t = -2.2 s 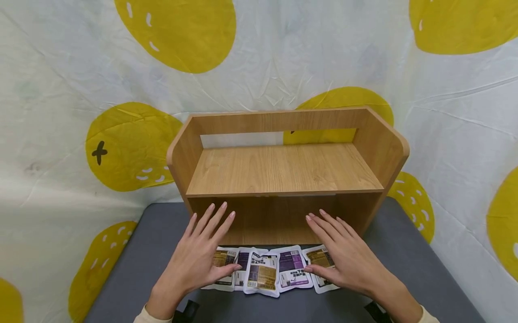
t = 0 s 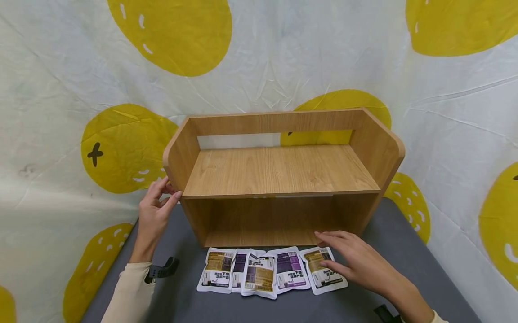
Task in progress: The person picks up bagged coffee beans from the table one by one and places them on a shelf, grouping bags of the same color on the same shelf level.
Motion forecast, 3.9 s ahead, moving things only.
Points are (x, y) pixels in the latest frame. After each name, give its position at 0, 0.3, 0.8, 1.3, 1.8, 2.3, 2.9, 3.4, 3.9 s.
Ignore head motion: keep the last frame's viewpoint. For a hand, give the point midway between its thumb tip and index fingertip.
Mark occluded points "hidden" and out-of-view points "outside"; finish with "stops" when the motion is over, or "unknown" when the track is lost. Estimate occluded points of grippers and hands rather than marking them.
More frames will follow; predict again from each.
right hand: (323, 252) (324, 251) (328, 249) (330, 251) (330, 255) (327, 257) (323, 260) stops

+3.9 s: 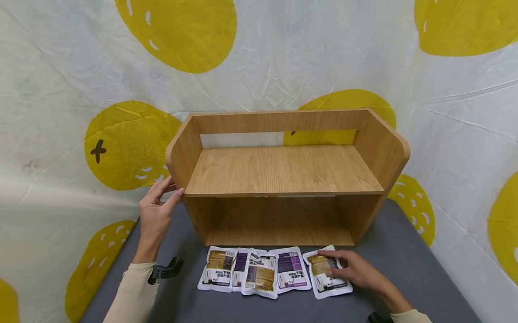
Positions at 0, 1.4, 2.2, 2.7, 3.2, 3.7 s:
white and gold coffee bag: (327, 272) (326, 264) (319, 251) (314, 241) (306, 228) (294, 209)
right hand: (328, 264) (334, 255) (329, 243) (325, 233) (318, 220) (307, 201)

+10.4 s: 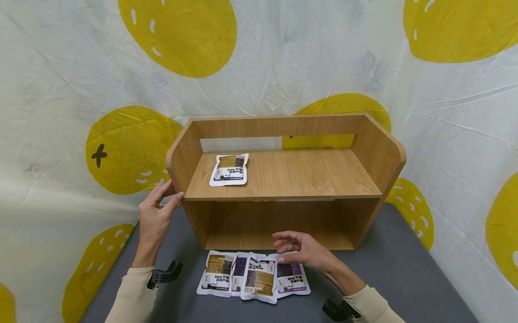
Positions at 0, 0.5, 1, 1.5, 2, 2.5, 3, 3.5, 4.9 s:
white and gold coffee bag: (259, 280) (259, 280) (259, 280) (259, 280) (259, 281) (259, 280) (261, 275) (262, 272) (268, 259)
right hand: (281, 249) (279, 255) (277, 260) (274, 266) (267, 270) (262, 269) (264, 269) (266, 264) (274, 254)

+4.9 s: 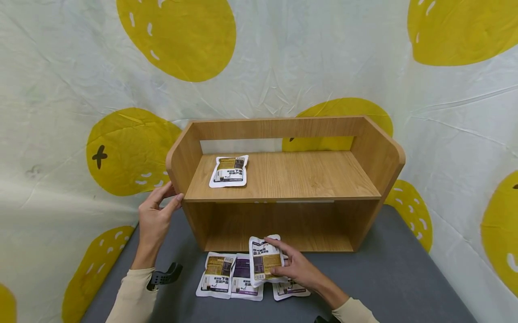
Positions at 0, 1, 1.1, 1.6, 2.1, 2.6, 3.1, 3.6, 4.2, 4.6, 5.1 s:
white and gold coffee bag: (268, 260) (263, 268) (264, 267) (263, 257) (266, 251) (265, 253) (266, 255) (268, 245) (270, 248) (272, 247) (274, 244)
right hand: (273, 256) (273, 262) (273, 263) (275, 255) (277, 248) (277, 246) (278, 245) (280, 239) (280, 235) stops

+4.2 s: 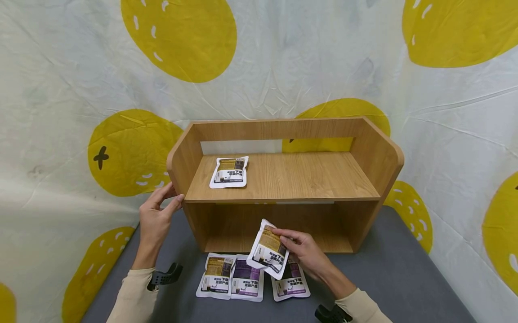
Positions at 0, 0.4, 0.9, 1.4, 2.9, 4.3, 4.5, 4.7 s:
white and gold coffee bag: (270, 249) (272, 247) (273, 244) (273, 232) (281, 182) (277, 170) stops
right hand: (280, 235) (279, 236) (280, 233) (282, 220) (290, 171) (286, 161) stops

